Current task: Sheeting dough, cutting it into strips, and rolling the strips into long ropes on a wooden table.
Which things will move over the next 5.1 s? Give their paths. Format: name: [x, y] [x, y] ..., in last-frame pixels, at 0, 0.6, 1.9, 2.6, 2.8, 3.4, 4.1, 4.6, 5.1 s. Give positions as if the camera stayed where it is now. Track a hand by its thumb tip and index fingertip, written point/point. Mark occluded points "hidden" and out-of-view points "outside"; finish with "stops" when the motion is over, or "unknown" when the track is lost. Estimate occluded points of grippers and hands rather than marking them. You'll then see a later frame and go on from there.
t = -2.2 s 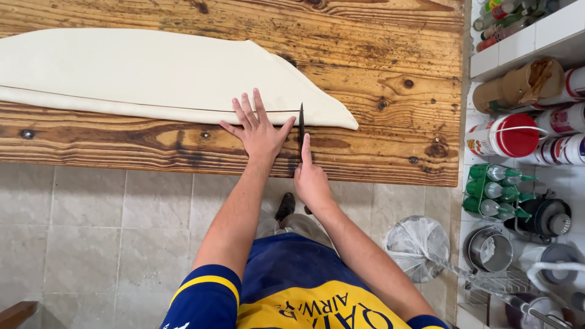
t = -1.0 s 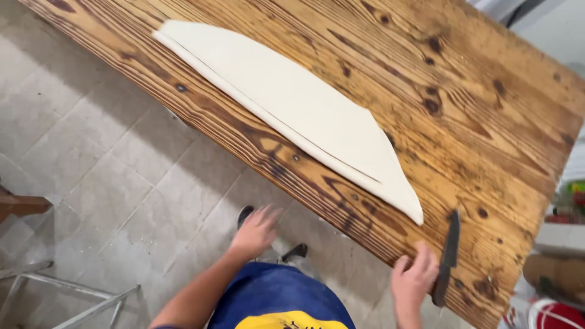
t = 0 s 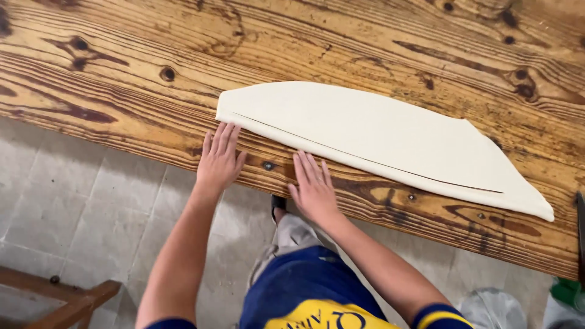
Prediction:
long dough rope: [375, 169] [374, 172] [349, 156] [345, 189] [345, 186] [356, 180] [366, 179] [355, 174] [368, 192]
left hand: [246, 155]/[239, 128] [241, 154]/[245, 143] [336, 164]/[336, 145] [380, 203]/[389, 178] [388, 195]/[390, 169] [439, 206]/[441, 190] [501, 242]/[510, 215] [499, 237]/[506, 211] [391, 211]/[400, 186]
right hand: [289, 186]/[295, 156] [277, 168]/[276, 152] [376, 162]/[376, 147] [396, 198]/[398, 174] [418, 195]/[426, 173] [499, 213]/[496, 198] [515, 230]/[503, 208] [518, 236]/[514, 214] [502, 223]/[505, 202]

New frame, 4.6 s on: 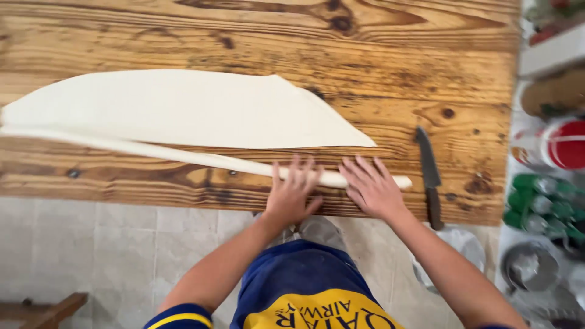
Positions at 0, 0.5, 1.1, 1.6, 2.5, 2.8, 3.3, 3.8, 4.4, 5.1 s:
long dough rope: [201, 159] [229, 173] [221, 178] [220, 177] [172, 177] [165, 175] [158, 174] [176, 177] stops
left hand: [322, 198]/[323, 169] [200, 197]/[198, 170] [80, 196]/[78, 173] [30, 175]/[26, 149] outside outside outside [54, 167]/outside [67, 173]/outside outside
right hand: [346, 192]/[342, 169] [328, 182]/[332, 158] [174, 194]/[174, 168] [171, 189]/[166, 165] [130, 204]/[129, 184] [120, 210]/[119, 194] [94, 216]/[91, 207] [68, 205]/[70, 193] [72, 211]/[72, 198] [86, 138]/[91, 126]

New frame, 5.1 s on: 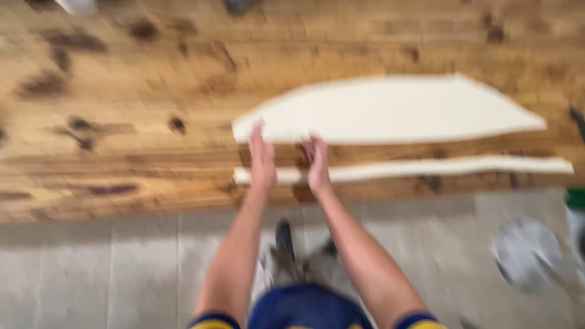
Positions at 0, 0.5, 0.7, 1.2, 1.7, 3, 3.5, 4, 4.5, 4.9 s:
long dough rope: [402, 169] [402, 169] [402, 169] [402, 169] [402, 169] [402, 169] [402, 169] [390, 172] stops
left hand: [267, 143]/[261, 122] [210, 162]/[214, 145] [184, 181]/[188, 164] [185, 182]/[201, 167] [84, 212]/[105, 188] [305, 182]/[262, 158] [262, 149]/[260, 128] [257, 154]/[264, 139] [270, 155]/[264, 134] [266, 183]/[263, 166]
right hand: [318, 143]/[311, 135] [323, 187]/[311, 183] [342, 220]/[333, 216] [363, 203]/[359, 195] [446, 181]/[439, 175] [329, 207]/[329, 194] [315, 150]/[304, 140] [311, 156]/[297, 147] [286, 155]/[283, 140] [299, 163]/[288, 150]

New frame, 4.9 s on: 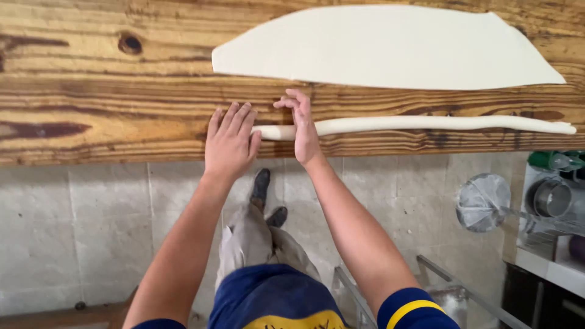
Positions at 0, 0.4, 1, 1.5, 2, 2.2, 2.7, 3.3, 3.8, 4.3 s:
long dough rope: [398, 122] [388, 122] [388, 123] [386, 112] [444, 122] stops
short dough roll: hidden hidden hidden hidden [240, 127] [233, 135] [237, 139] [236, 144] [232, 126] [239, 125]
left hand: [258, 130]/[254, 109] [229, 79]/[237, 57] [252, 125]/[250, 105] [259, 126]/[251, 103] [250, 136]/[246, 118] [233, 144]/[231, 123] [250, 158]/[245, 122] [228, 154]/[224, 133] [186, 131]/[189, 110] [209, 126]/[212, 111]
right hand: [302, 109]/[287, 91] [285, 97]/[287, 66] [289, 115]/[289, 87] [300, 99]/[294, 76] [271, 126]/[268, 104] [262, 149]/[264, 124] [247, 152]/[250, 118] [256, 154]/[257, 130] [277, 148]/[292, 115] [271, 135]/[273, 118]

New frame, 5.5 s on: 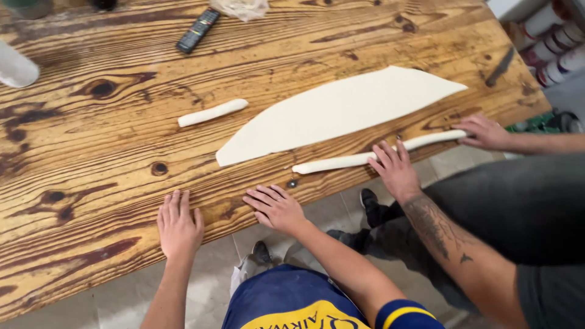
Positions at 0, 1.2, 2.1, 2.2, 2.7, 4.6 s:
left hand: [197, 211]/[187, 192] [197, 210]/[187, 191] [198, 210]/[187, 191] [196, 209]/[185, 190] [195, 210]/[184, 192] [243, 122]/[190, 120]
right hand: [253, 214]/[243, 199] [254, 212]/[245, 197] [230, 114]/[200, 123] [244, 180]/[229, 174] [254, 211]/[243, 197] [254, 214]/[246, 198]

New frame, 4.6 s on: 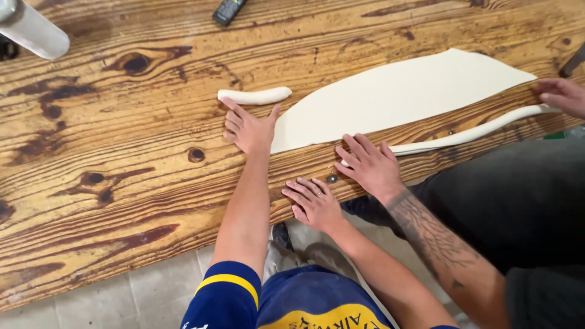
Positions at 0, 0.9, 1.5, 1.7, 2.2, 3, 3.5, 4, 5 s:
short dough roll: [255, 97] [250, 111] [202, 174] [198, 174] [185, 162] [166, 148] [179, 174] [176, 169] [235, 195]
left hand: [284, 108]/[227, 103] [242, 121]/[238, 110] [204, 185]/[192, 173] [201, 184]/[193, 174] [193, 178]/[177, 167] [179, 187]/[161, 175] [173, 189]/[160, 176] [171, 182]/[152, 170] [219, 186]/[205, 169]
right hand: [292, 209]/[284, 192] [293, 209]/[285, 194] [216, 135]/[199, 130] [208, 151]/[195, 144] [188, 131]/[175, 114] [174, 123]/[159, 99] [198, 152]/[188, 128] [201, 142]/[187, 126] [243, 186]/[242, 161]

